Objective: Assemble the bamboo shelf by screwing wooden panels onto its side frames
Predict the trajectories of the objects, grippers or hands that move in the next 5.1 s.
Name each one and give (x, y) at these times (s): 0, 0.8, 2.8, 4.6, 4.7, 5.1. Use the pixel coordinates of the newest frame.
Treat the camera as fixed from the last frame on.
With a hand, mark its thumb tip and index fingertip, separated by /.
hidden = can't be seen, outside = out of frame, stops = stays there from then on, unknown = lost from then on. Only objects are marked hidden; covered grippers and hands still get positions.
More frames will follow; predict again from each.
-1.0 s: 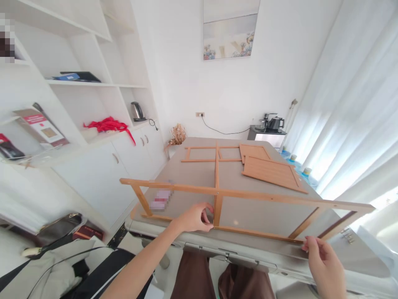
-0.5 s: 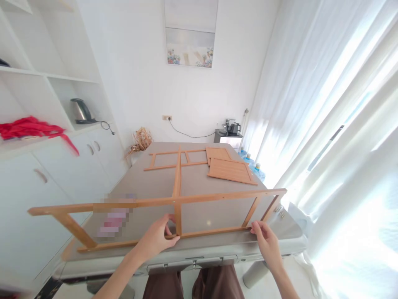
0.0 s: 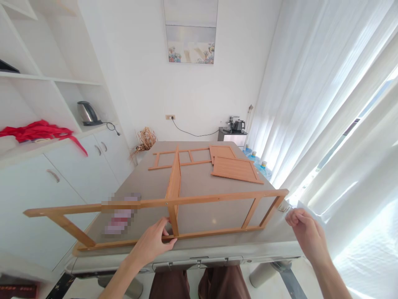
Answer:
bamboo side frame with attached panel: (173, 214) (170, 218) (173, 218) (165, 216) stops
slatted bamboo shelf panel: (236, 170) (234, 168) (230, 171) (245, 179) (242, 179) (239, 180)
left hand: (173, 238)/(170, 228) (177, 230)/(170, 232) (175, 229)/(168, 234) (166, 241)/(162, 239) (166, 239)/(161, 242) (165, 224)/(157, 232)
right hand: (296, 212)/(298, 221) (244, 180)/(244, 177) (239, 176)/(238, 178) (242, 164)/(245, 162) (240, 165)/(243, 161) (237, 171)/(239, 168)

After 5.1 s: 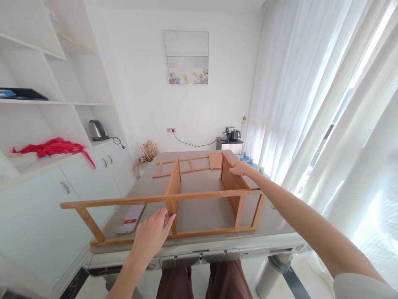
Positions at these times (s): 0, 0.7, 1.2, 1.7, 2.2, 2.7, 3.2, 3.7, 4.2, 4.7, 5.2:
bamboo side frame with attached panel: (171, 210) (171, 210) (174, 209) (175, 207) (171, 207) (170, 207) (170, 206) (180, 201) (178, 204) stops
slatted bamboo shelf panel: (232, 180) (230, 171) (230, 172) (233, 172) (232, 169) (229, 170) stops
left hand: (172, 216)/(165, 223) (253, 200)/(243, 184) (252, 197)/(246, 194) (252, 194)/(248, 193) (248, 187)/(243, 188) (247, 186)/(243, 188) (247, 186)/(243, 187) (247, 187)/(243, 187) (242, 192)/(242, 187) stops
right hand: (230, 173)/(232, 171) (227, 174)/(229, 171) (236, 161)/(238, 162) (265, 224)/(263, 215) (251, 216)/(253, 214) (239, 217)/(236, 219) (238, 216)/(237, 227) (283, 219)/(285, 221) (282, 212)/(284, 216) (282, 212)/(286, 213) (282, 214)/(282, 215)

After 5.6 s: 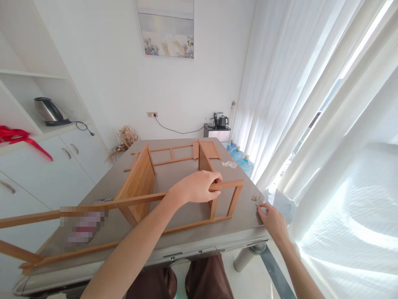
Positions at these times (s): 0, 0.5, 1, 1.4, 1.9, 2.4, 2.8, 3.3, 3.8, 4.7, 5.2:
bamboo side frame with attached panel: (127, 215) (127, 217) (127, 217) (126, 217) (126, 217) (126, 216) (125, 215) (133, 217) (134, 216) stops
small metal screw: (258, 206) (259, 202) (225, 190) (222, 188) stops
left hand: (219, 193)/(219, 186) (218, 194)/(220, 187) (220, 193)/(221, 187) (220, 191)/(222, 188) (223, 191)/(223, 188) (222, 192)/(225, 187) (223, 189)/(225, 187) (219, 180)/(225, 187) (222, 181)/(222, 175) (222, 182)/(219, 176) (220, 188)/(226, 174)
right hand: (260, 207)/(259, 207) (259, 207)/(259, 207) (228, 196)/(228, 194) (225, 194)/(225, 194) (224, 192)/(224, 194) (225, 191)/(225, 194) (227, 192)/(225, 192) (225, 193)/(221, 185) (227, 194)/(222, 190) stops

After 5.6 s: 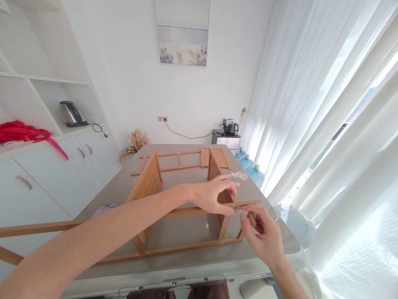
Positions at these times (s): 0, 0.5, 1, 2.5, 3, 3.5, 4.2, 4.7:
metal hex key: (254, 218) (249, 220) (247, 221) (242, 217) (240, 215) stops
left hand: (234, 216)/(235, 203) (235, 216)/(235, 203) (234, 215)/(237, 204) (239, 217)/(241, 216) (239, 216)/(241, 217) (238, 215)/(240, 217) (238, 213)/(241, 216) (238, 214)/(240, 207)
right hand: (243, 217)/(243, 211) (253, 229)/(249, 220) (248, 226)/(249, 224) (244, 224)/(242, 222) (243, 226)/(239, 220) (242, 226)/(238, 218) stops

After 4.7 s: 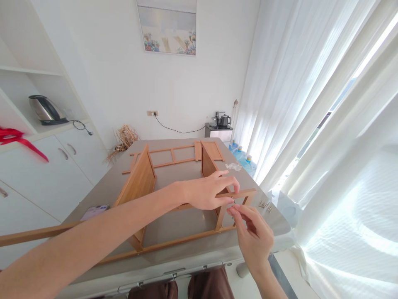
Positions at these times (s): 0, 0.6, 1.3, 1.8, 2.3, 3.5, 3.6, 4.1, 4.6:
metal hex key: (235, 205) (231, 212) (227, 204) (235, 203) (235, 204) (234, 199) (234, 199) (235, 204) (232, 206)
left hand: (234, 203)/(236, 196) (229, 194)/(231, 196) (229, 191)/(234, 194) (227, 194)/(235, 196) (231, 193)/(236, 194) (231, 196)/(238, 195) (231, 196)/(237, 194) (231, 193)/(237, 196) (230, 191)/(237, 194)
right hand: (235, 214)/(235, 210) (237, 214)/(233, 208) (235, 208)/(234, 207) (240, 206)/(240, 202) (241, 210)/(237, 202) (244, 211)/(235, 206) (246, 211)/(235, 206) (238, 213)/(237, 208) (229, 213)/(230, 213)

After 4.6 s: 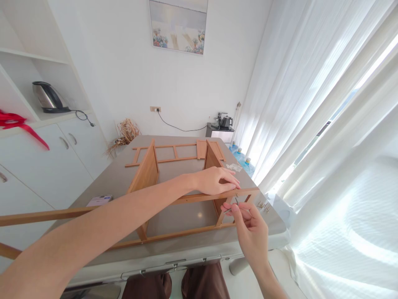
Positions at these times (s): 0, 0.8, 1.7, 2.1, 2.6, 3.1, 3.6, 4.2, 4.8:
right hand: (234, 209)/(234, 209) (246, 209)/(240, 207) (237, 207)/(231, 204) (238, 211)/(232, 208) (246, 209)/(239, 205) (245, 207)/(239, 204) (247, 207)/(241, 204) (247, 206)/(242, 207) (248, 205)/(245, 208)

